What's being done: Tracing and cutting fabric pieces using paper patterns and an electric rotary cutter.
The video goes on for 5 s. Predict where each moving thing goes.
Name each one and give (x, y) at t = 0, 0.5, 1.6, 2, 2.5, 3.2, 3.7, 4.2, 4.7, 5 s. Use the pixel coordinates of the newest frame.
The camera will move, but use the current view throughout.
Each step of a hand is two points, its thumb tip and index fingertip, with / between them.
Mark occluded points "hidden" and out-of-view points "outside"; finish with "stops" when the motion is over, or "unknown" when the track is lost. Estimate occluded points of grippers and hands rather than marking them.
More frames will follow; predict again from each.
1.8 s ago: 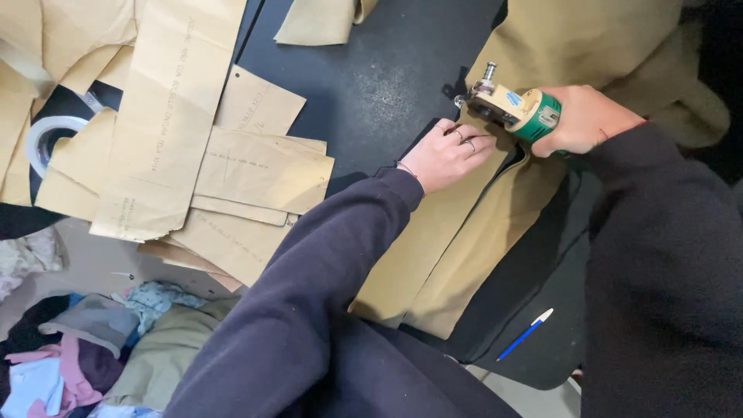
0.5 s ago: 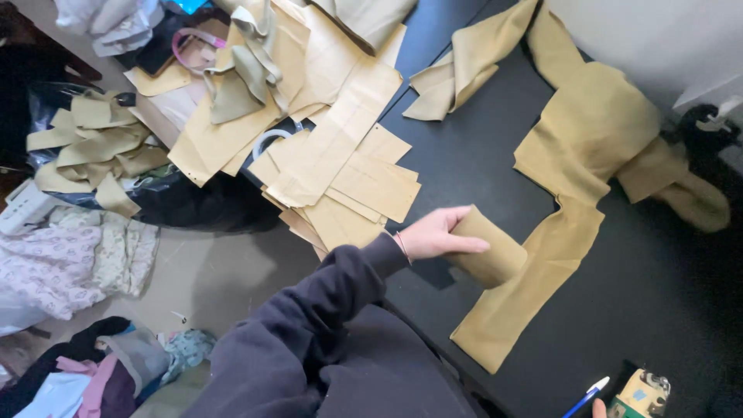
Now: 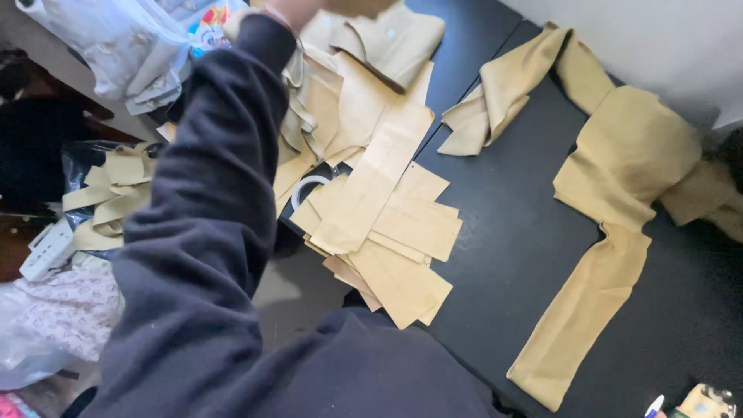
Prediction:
blue and white pen: (654, 408) (654, 408) (610, 367) (479, 263) (460, 240) stops
bunch of khaki fabric scraps: (296, 116) (296, 116) (296, 116) (296, 116) (296, 116) (296, 116) (343, 131) (496, 29) (479, 64) (479, 64)
long rectangular paper pattern: (374, 176) (374, 176) (374, 176) (374, 176) (410, 177) (402, 119) stops
large tapered yellow paper pattern: (264, 169) (264, 169) (264, 169) (264, 169) (264, 169) (264, 169) (264, 169) (296, 118) (351, 173) (410, 167)
left hand: (350, 3)/outside (286, 78)/(279, 50) (376, 204)/(372, 187) (382, 183)/(390, 168) (332, 199)/(328, 184) (289, 139)/(276, 118) (340, 156)/(346, 132) (271, 127)/(239, 98) (305, 172)/(315, 156) (308, 119)/(308, 100)

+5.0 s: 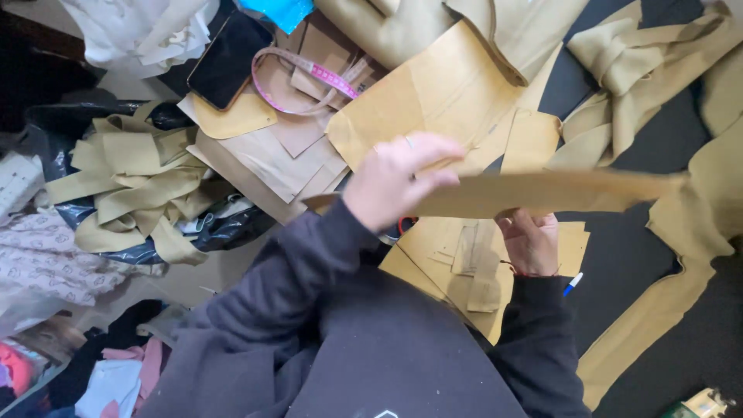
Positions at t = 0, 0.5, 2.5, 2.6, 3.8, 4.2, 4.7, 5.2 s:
large tapered yellow paper pattern: (511, 192) (529, 180) (456, 182) (456, 178) (436, 185) (483, 150) (489, 120) (489, 120)
folded khaki fabric bundle: (522, 29) (522, 29) hidden outside outside stops
stack of brown paper patterns: (331, 58) (331, 58) (331, 58) (331, 58) (369, 31) outside outside (379, 24)
blue snack bag: (279, 12) (279, 12) (279, 12) (279, 12) (279, 12) (279, 12) (279, 12) outside
pink measuring tape: (311, 77) (311, 77) (311, 77) (311, 77) (311, 77) (311, 77) outside (321, 41)
left hand: (447, 172)/(449, 144) (486, 162)/(498, 115) unknown
right hand: (523, 209)/(524, 193) (537, 203)/(549, 190) (494, 195)/(499, 185) (493, 195)/(497, 186) (417, 174)/(419, 158) (390, 179)/(392, 137) (467, 21)/(437, 12) (456, 111)/(468, 83)

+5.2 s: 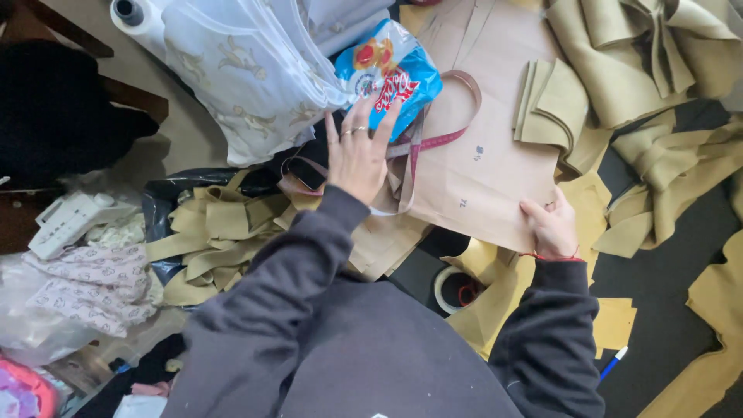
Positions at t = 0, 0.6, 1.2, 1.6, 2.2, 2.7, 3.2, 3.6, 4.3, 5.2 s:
stack of brown paper patterns: (482, 145) (475, 147) (474, 170) (477, 171) (480, 160) (475, 156) (495, 143) (459, 147) (482, 156) (500, 157)
blue snack bag: (389, 79) outside outside outside outside outside hidden hidden hidden hidden
black smartphone: (339, 153) (339, 153) (339, 153) (339, 153) (339, 153) (339, 153) (339, 153) (339, 153) (342, 133) (329, 130)
left hand: (385, 146)/(392, 108) outside (413, 77)/(391, 51) (427, 101)/(414, 75) (433, 88)/(421, 65) (432, 88)/(421, 66) (464, 115)/(459, 85) (399, 140)/(403, 97) (341, 145)/(335, 130) (402, 201)/(411, 204)
right hand: (525, 201)/(535, 177) (513, 214)/(521, 193) (530, 233)/(529, 218) (564, 197)/(590, 175) outside outside (529, 132)/(540, 124) (465, 107)/(481, 59) (436, 132)/(450, 116) (523, 169)/(498, 168)

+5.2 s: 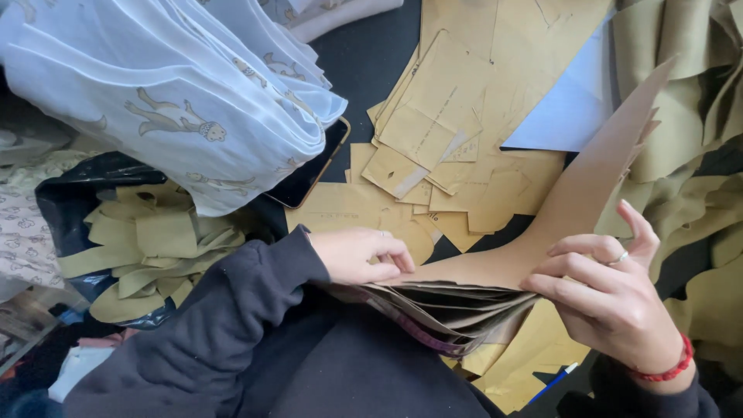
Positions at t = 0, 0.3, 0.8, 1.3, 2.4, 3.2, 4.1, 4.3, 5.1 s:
stack of brown paper patterns: (528, 255) (555, 269) (547, 296) (521, 299) (515, 311) (527, 316) (526, 289) stops
small rounded paper pattern: (331, 211) (331, 211) (329, 212) (328, 213) (364, 198) (398, 259) stops
rectangular yellow paper pattern: (435, 99) (435, 99) (435, 99) (435, 99) (435, 99) (441, 129) (449, 98) (453, 95) (464, 254)
left hand: (396, 270)/(405, 267) (372, 332)/(415, 325) (403, 190)/(414, 179) (365, 272)/(371, 239) (344, 224)/(331, 222) (414, 167)/(415, 143) (426, 117)/(409, 72) (412, 129)/(406, 71) (412, 174)/(415, 133)
right hand: (555, 284)/(529, 286) (585, 321)/(560, 316) (589, 355)/(564, 349) (576, 368)/(543, 345) (579, 373)/(546, 353) (581, 351)/(544, 355) (551, 317)/(524, 319) (542, 317)/(521, 316) (536, 318)/(522, 320)

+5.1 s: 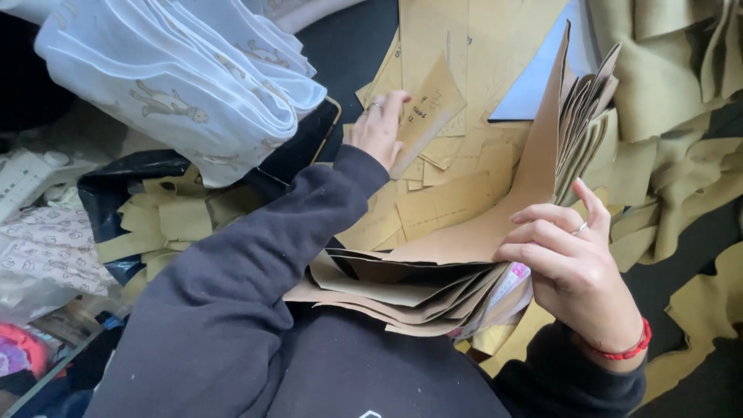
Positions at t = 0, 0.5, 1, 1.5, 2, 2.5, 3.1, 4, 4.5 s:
stack of brown paper patterns: (505, 232) (507, 239) (512, 240) (525, 251) (534, 251) (535, 249) (531, 257) (526, 268) (530, 270)
paper sleeve pattern marked M: (427, 114) (461, 179) hidden hidden hidden hidden hidden hidden hidden
long yellow paper pattern: (476, 52) (462, 65) (462, 175) (478, 198) (496, 217) (509, 208) (483, 222) (483, 222) hidden
narrow paper pattern with holes: hidden hidden hidden hidden hidden hidden (485, 158) (519, 121) (500, 124)
left hand: (405, 151)/(404, 109) (429, 134)/(466, 110) (409, 225)/(429, 222) (432, 198)/(463, 170) (452, 246)/(474, 221) (479, 225)/(500, 205) (428, 207)/(448, 189) (435, 150)/(466, 142) (459, 193)/(464, 187)
right hand: (521, 263)/(504, 261) (521, 263)/(501, 260) (544, 271)/(516, 270) (573, 295)/(541, 291) (571, 295)/(541, 292) (572, 299)/(541, 293) stops

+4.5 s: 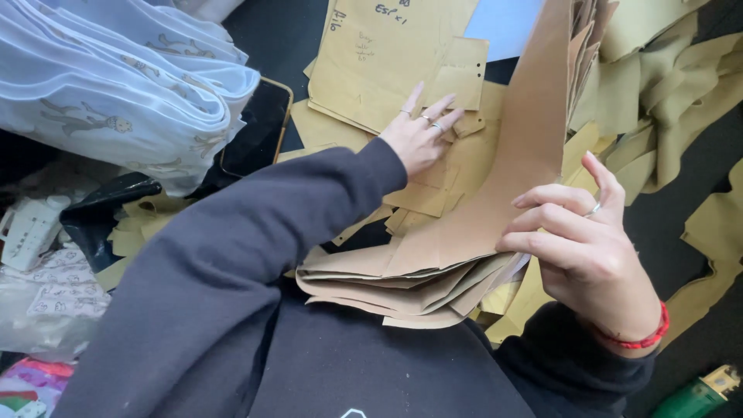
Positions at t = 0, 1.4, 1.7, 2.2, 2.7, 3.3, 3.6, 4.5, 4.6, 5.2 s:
stack of brown paper patterns: (493, 221) (474, 278) (517, 234) (500, 227) (491, 230) (487, 220) (493, 224) (488, 229) stops
narrow paper pattern with holes: (459, 75) (459, 75) (459, 75) (505, 64) (600, 181) hidden hidden hidden hidden hidden
large paper pattern marked L: (383, 52) (383, 52) (383, 52) (383, 52) (383, 52) (364, 17) (364, 19) (351, 19) (359, 21) (395, 28)
wide paper pattern strip: hidden hidden hidden hidden hidden (433, 139) (433, 139) (433, 139) (433, 139) (432, 43)
left hand: (431, 157)/(435, 150) (658, 176)/(688, 199) (438, 49)/(453, 43) (466, 138)/(486, 110) (559, 147)/(588, 165) (384, 95)/(402, 69) (385, 101)/(391, 91) (408, 58)/(407, 55) (396, 85)/(395, 82) (374, 16)/(364, 13)
right hand: (542, 240)/(507, 248) (495, 250)/(478, 241) (528, 259)/(514, 260) (534, 254)/(509, 259) (531, 273)/(506, 258) (531, 269)/(507, 262) (535, 268)/(507, 259) (519, 269)/(502, 259) (521, 271)/(506, 259) (530, 272)/(509, 263)

